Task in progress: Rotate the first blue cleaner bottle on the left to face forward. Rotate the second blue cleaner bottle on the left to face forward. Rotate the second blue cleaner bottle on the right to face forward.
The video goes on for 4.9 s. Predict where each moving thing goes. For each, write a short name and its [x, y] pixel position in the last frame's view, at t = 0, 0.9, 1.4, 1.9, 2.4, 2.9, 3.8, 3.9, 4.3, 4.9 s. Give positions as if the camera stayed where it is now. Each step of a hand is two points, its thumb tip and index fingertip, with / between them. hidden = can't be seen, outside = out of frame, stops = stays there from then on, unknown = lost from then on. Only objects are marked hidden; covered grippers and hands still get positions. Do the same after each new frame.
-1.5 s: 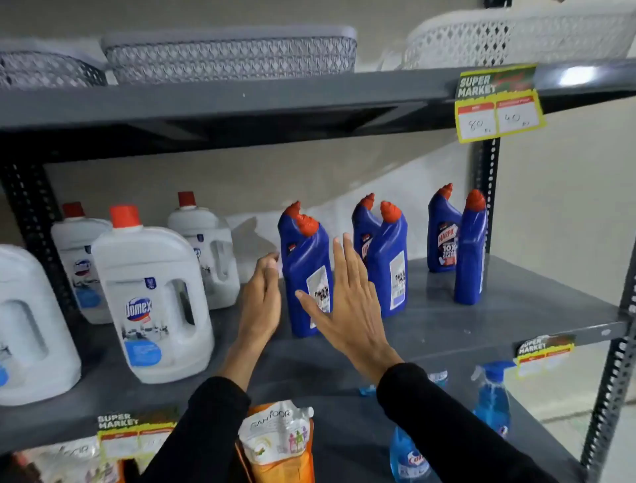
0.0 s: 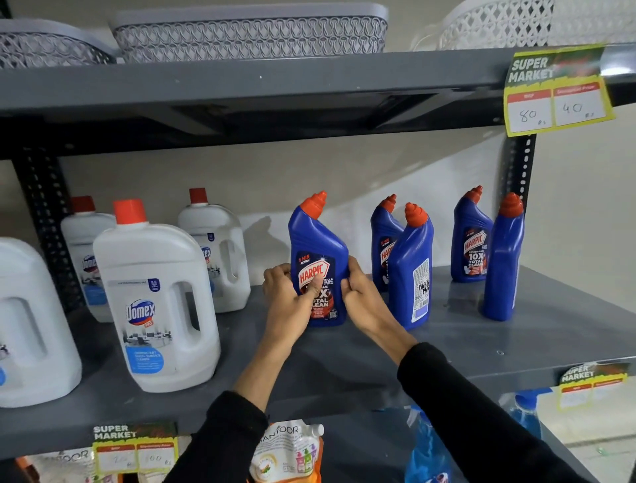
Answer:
blue Harpic cleaner bottle: [318, 264] [314, 278] stops
blue Harpic cleaner bottle: [410, 269] [410, 269] [411, 268] [418, 229] [418, 252] [421, 268] [440, 264] stops
blue Harpic cleaner bottle: [504, 259] [504, 259] [504, 259] [504, 259] [504, 259] [504, 259] [500, 254] [499, 254] [520, 236] [546, 225]
left hand: [322, 275]/[298, 271] [394, 283]/[366, 261] [411, 285]/[399, 271] [450, 245]/[422, 239] [410, 245]/[409, 239] [412, 261]/[409, 254] [525, 287]/[491, 277] [518, 284]/[491, 276] [511, 261]/[491, 239] [585, 248]/[536, 229]
right hand: [343, 285]/[331, 260] [425, 256]/[423, 230] [417, 298]/[418, 280] [422, 288]/[429, 269] [420, 287]/[432, 251] [421, 299]/[430, 266] [512, 262]/[493, 261] [511, 262]/[495, 262] [532, 242]/[533, 239] [553, 249]/[544, 229]

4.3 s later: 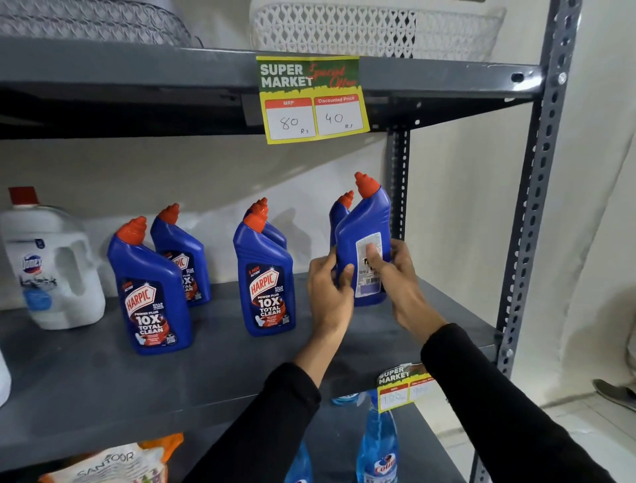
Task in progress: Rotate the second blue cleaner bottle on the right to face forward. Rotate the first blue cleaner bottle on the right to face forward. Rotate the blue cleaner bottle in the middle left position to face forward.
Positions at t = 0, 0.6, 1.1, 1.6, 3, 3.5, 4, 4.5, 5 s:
blue Harpic cleaner bottle: [264, 273] [264, 273] [264, 273] [264, 273] [264, 273] [264, 273] [265, 273] [269, 281] [267, 286]
blue Harpic cleaner bottle: [364, 242] [376, 232] [359, 261] [359, 262] [381, 272] stops
left hand: [350, 266]/[338, 245] [398, 254]/[373, 235] [352, 257]/[356, 251] [353, 260]/[355, 258] [375, 318]/[362, 306] [289, 287]/[269, 280] [254, 313]/[251, 302] [256, 324]/[248, 311] [223, 320]/[208, 303]
right hand: [369, 247]/[377, 244] [375, 256]/[375, 235] [358, 283]/[373, 256] [354, 284]/[370, 261] [414, 319]/[405, 314] [331, 296]/[323, 273] [280, 314]/[286, 297] [285, 327]/[291, 307] [267, 315]/[285, 275]

